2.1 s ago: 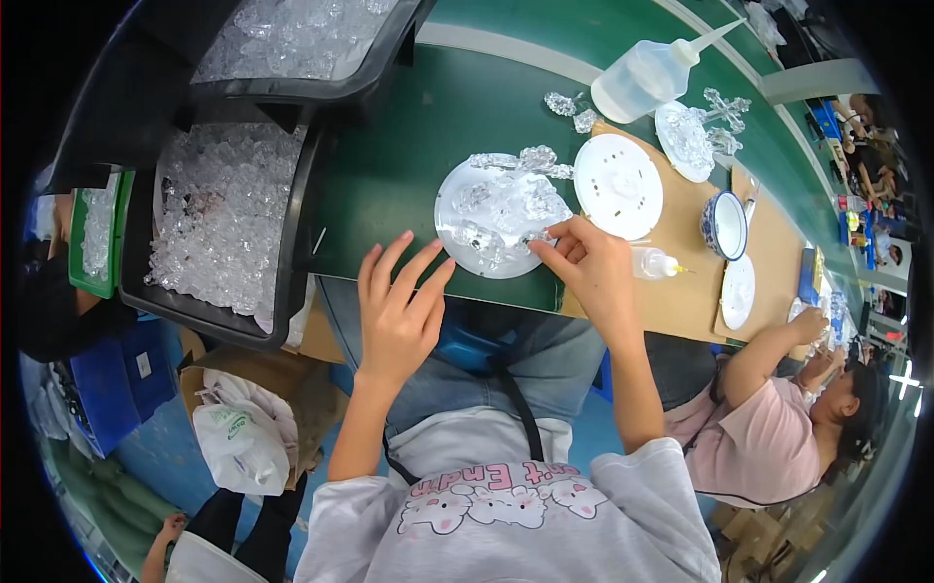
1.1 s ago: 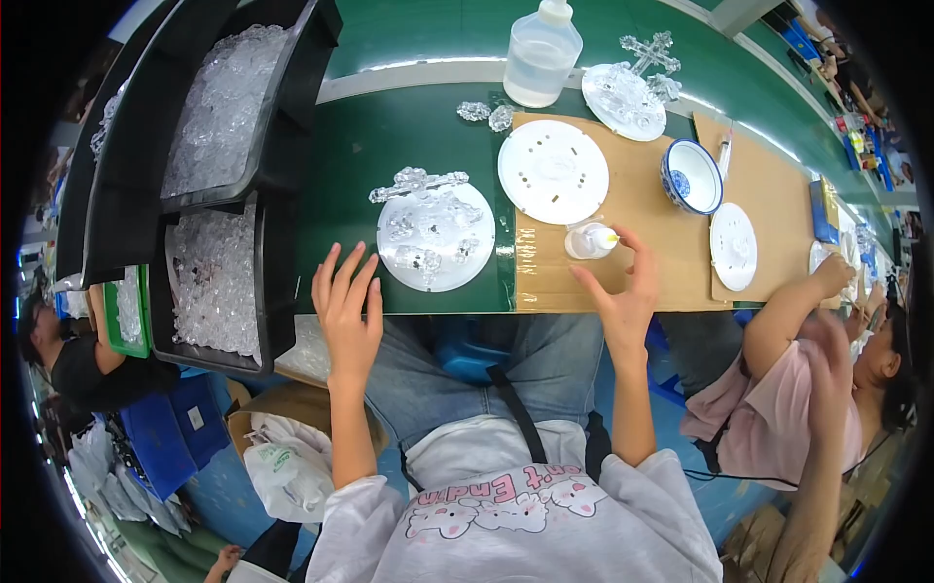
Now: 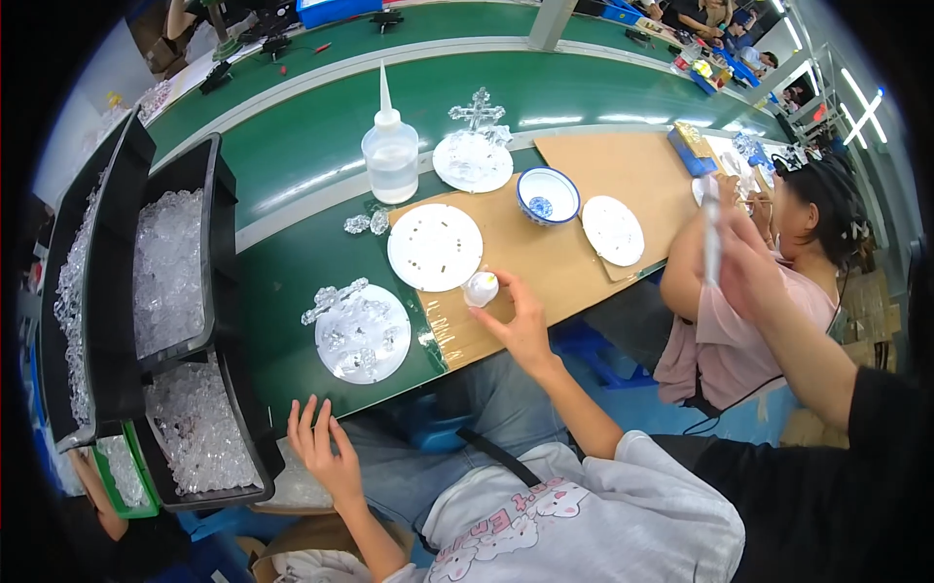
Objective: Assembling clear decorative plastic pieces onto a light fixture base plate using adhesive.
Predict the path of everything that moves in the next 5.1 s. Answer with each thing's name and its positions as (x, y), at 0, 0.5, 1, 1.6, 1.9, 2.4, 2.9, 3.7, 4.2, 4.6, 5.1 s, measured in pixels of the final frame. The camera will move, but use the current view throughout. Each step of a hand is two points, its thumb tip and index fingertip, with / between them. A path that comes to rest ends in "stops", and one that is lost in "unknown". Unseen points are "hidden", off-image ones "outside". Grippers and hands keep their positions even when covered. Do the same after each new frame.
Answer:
small glue bottle with yellow needle tip: (482, 289) (484, 288) (494, 297) (505, 287) (493, 299) (577, 272) stops
right hand: (474, 309)/(491, 273) (477, 307)/(493, 277) (483, 314)/(500, 290) (492, 308)/(510, 282) (499, 304)/(503, 288) (390, 362)/(390, 353) (383, 368)/(389, 352) (382, 371)/(390, 355) (385, 370)/(388, 357) (394, 351)/(380, 340) (395, 408)/(400, 399)

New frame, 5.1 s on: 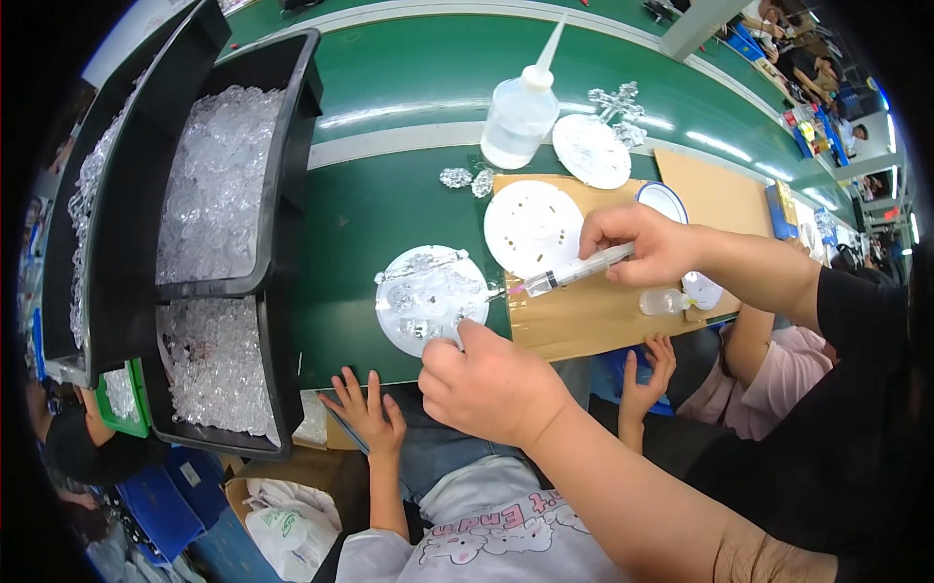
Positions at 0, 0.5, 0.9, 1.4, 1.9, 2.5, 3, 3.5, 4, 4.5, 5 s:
right hand: (449, 393)/(457, 386) (432, 398)/(407, 380) (429, 402)/(402, 378) (429, 399)/(405, 378) (440, 400)/(407, 384) stops

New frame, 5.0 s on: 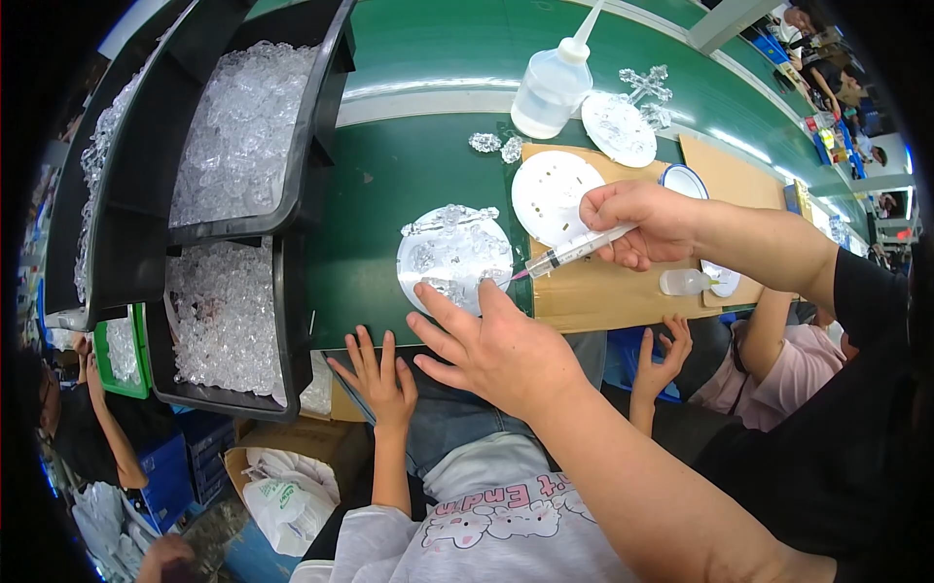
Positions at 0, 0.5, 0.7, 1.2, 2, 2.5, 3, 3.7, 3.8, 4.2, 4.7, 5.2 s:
white base plate with clear cross ornament: (455, 258) (455, 258) (455, 258) (455, 258) (486, 240) (477, 241) stops
right hand: (464, 368)/(427, 353) (466, 368)/(433, 352) (461, 368)/(427, 354) (487, 330)/(426, 324) (478, 355)/(478, 351) (481, 358)/(479, 347) (485, 361)/(486, 354) stops

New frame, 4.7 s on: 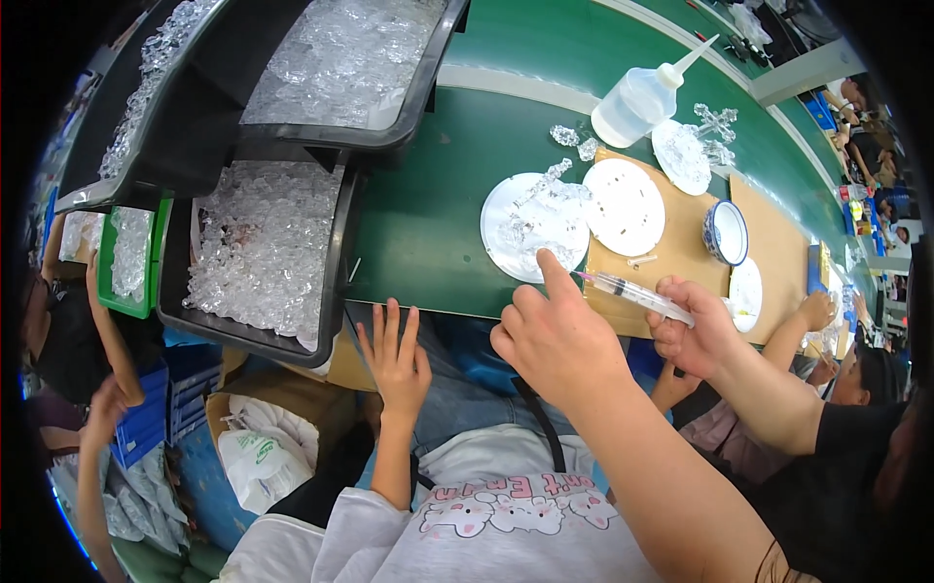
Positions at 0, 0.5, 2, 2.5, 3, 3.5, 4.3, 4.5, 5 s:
right hand: (530, 341)/(529, 338) (528, 343)/(526, 335) (507, 305)/(485, 274) (534, 301)/(525, 276) (500, 324)/(483, 299) (548, 329)/(523, 299) (562, 328)/(541, 290) stops

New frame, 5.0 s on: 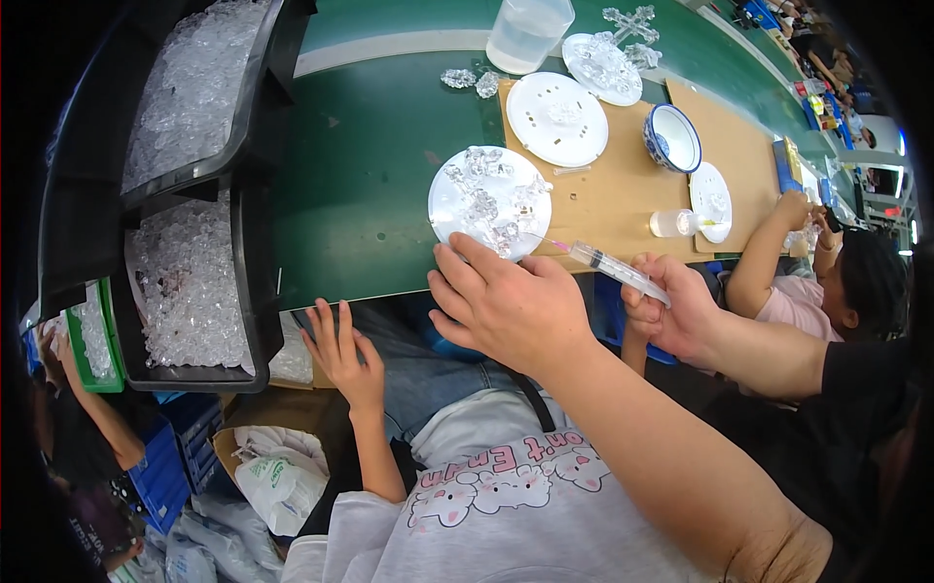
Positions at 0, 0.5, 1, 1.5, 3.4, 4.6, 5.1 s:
right hand: (508, 282)/(471, 245) (489, 292)/(454, 265) (506, 283)/(465, 282) (472, 313)/(459, 294) (473, 316)/(454, 292) (528, 292)/(475, 281) (527, 297)/(473, 285)

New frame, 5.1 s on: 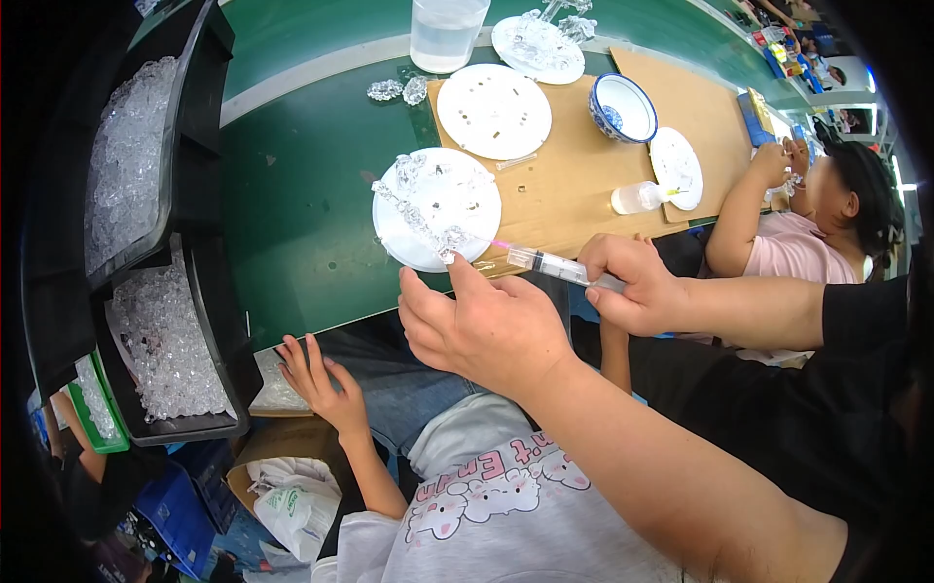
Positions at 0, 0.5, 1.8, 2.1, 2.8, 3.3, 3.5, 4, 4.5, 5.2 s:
white base plate with clear cross ornament: (436, 208) (436, 208) (436, 208) (436, 208) (436, 208) (436, 208) (436, 208) (436, 208) (433, 210) (377, 214)
right hand: (483, 302)/(426, 301) (478, 302)/(422, 302) (543, 312)/(493, 298) (618, 255)/(633, 243) (607, 250)/(621, 241) stops

